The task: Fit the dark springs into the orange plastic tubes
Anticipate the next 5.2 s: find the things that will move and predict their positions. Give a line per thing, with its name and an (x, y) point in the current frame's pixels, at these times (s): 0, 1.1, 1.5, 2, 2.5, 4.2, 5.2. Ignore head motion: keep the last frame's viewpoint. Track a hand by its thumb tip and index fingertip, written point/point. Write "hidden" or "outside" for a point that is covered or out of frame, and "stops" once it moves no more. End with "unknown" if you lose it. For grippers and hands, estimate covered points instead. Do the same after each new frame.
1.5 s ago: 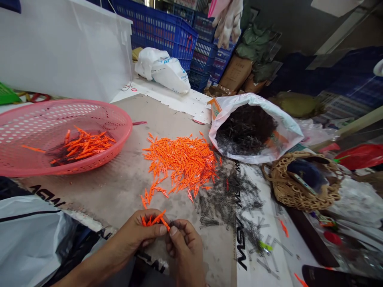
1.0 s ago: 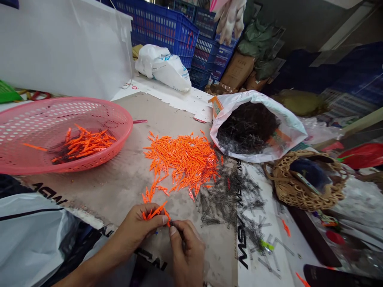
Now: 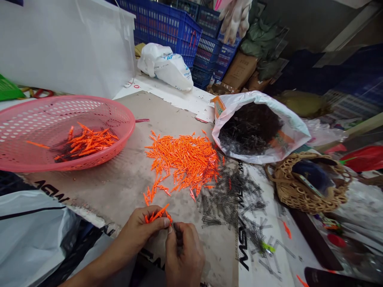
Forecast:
second bunch of orange plastic tubes: hidden hidden hidden hidden hidden (184, 226) (180, 241)
small dark spring: hidden hidden hidden hidden hidden (196, 231) (188, 237)
left hand: (171, 219)/(168, 229) (151, 183)/(161, 173) (152, 207)/(164, 194) (153, 205)/(162, 207) (173, 202)/(178, 208) (175, 222)/(178, 230) (179, 254)/(184, 245)
right hand: (175, 230)/(170, 230) (182, 208)/(174, 204) (178, 198)/(169, 198) (178, 227)/(169, 226) (207, 225)/(204, 222) (205, 240)/(198, 231) (189, 242)/(184, 241)

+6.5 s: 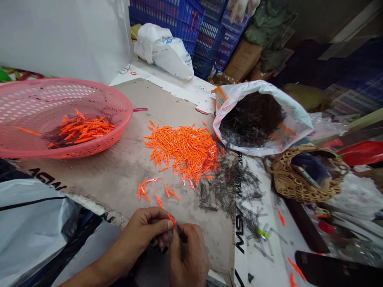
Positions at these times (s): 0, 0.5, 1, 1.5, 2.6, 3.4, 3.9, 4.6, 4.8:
second bunch of orange plastic tubes: (171, 218) (169, 222) (148, 179) hidden (176, 227) (165, 211) stops
orange plastic tube: (167, 191) (167, 191) (167, 191) (167, 191) (180, 235) (177, 227) (174, 217) stops
orange plastic tube: (174, 194) (174, 194) (174, 194) (174, 204) (177, 205) stops
small dark spring: hidden hidden hidden hidden (211, 211) (186, 225) (179, 224) stops
left hand: (177, 223)/(174, 230) (173, 224)/(171, 234) (158, 180)/(158, 186) (165, 190)/(166, 196) (174, 235)/(183, 241) (174, 222)/(175, 223) (175, 221)/(169, 229) stops
right hand: (178, 231)/(174, 231) (175, 228)/(165, 239) (191, 205)/(185, 203) (184, 211)/(177, 208) (212, 213)/(207, 210) (187, 226)/(183, 228) (182, 226)/(177, 229) (184, 230)/(175, 231) (184, 230)/(177, 230)

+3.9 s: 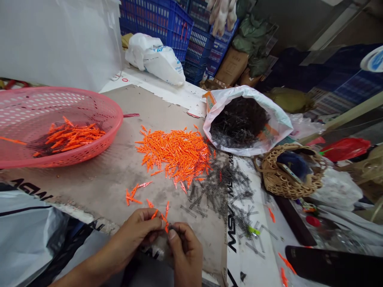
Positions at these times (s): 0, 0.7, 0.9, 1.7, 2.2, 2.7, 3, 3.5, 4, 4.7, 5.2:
second bunch of orange plastic tubes: (155, 214) (153, 218) (154, 217) (145, 213) (166, 213) (154, 210) (149, 212) (150, 216) (150, 216) (150, 213) (136, 197)
orange plastic tube: (167, 208) (167, 208) (167, 208) (167, 208) (170, 209) (171, 224) (166, 222) (166, 218) (167, 219) (165, 225) hidden
left hand: (166, 225)/(160, 233) (166, 223)/(164, 233) (167, 222)/(163, 233) (155, 202)/(152, 209) (164, 213)/(167, 216) (169, 220)/(169, 223) (169, 216)/(163, 227) (167, 218)/(167, 228) (167, 218)/(168, 227) (166, 218)/(164, 229) (154, 201)/(150, 205)
right hand: (173, 230)/(169, 232) (175, 233)/(166, 234) (175, 233)/(168, 233) (193, 214)/(188, 212) (181, 225)/(177, 222) (176, 222)/(171, 225) (176, 224)/(170, 226) (175, 226)/(168, 231) (175, 227)/(170, 231) (169, 227)/(160, 238) (198, 213)/(193, 212)

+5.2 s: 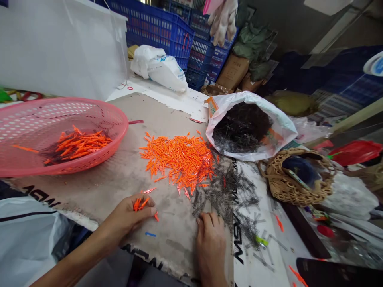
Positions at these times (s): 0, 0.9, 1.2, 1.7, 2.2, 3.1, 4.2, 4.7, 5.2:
second bunch of orange plastic tubes: (141, 204) (153, 211) (156, 216) (152, 225) (149, 216) (150, 217) (119, 200) (160, 210) (161, 222)
small dark spring: hidden (197, 216) (178, 222) (178, 225) (173, 223) (172, 227) hidden hidden hidden
left hand: (158, 208)/(154, 212) (171, 215)/(165, 227) (169, 226)/(165, 235) (174, 233)/(175, 234) (169, 218)/(165, 229) (169, 221)/(164, 233) (137, 203)/(138, 204) (164, 208)/(167, 211) (164, 222)/(168, 226)
right hand: (202, 221)/(197, 220) (200, 222)/(196, 220) (181, 229)/(173, 227) (176, 227)/(172, 229) (175, 227)/(169, 225) (176, 232)/(166, 228) (196, 223)/(196, 219) (205, 204)/(202, 194) (191, 233)/(184, 220)

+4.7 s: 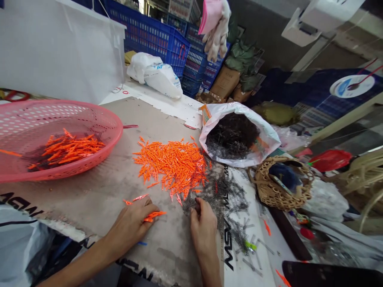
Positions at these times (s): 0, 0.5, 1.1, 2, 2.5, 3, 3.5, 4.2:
second bunch of orange plastic tubes: (153, 216) (153, 229) (156, 230) (151, 224) (155, 225) (150, 219) (145, 214) (147, 222)
left hand: (157, 214)/(160, 217) (156, 229)/(160, 234) (157, 232)/(163, 236) (163, 226)/(154, 237) (165, 226)/(154, 237) (163, 222)/(152, 235) (161, 212)/(159, 234) (162, 233)/(156, 244)
right hand: (198, 209)/(195, 199) (184, 239)/(177, 226) (188, 231)/(179, 228) (200, 208)/(196, 210) (202, 202)/(200, 205) (186, 232)/(185, 227) (171, 238)/(163, 239) (188, 230)/(182, 224)

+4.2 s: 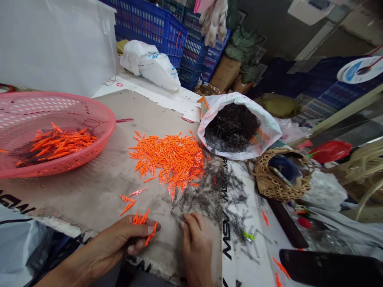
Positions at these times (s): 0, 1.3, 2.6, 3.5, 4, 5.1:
second bunch of orange plastic tubes: (141, 218) (149, 219) (145, 215) (141, 217) (143, 216) (142, 210)
small dark spring: (181, 218) (168, 220) (161, 228) (159, 235) (158, 239) (172, 236)
left hand: (157, 229)/(151, 239) (167, 225)/(164, 233) (154, 231)/(153, 231) (145, 233)/(144, 237) (144, 234)/(146, 235) (151, 224)/(147, 228)
right hand: (185, 225)/(179, 218) (172, 227)/(165, 219) (163, 234)/(153, 247) (170, 238)/(161, 236) (161, 240)/(154, 252) (178, 232)/(170, 238)

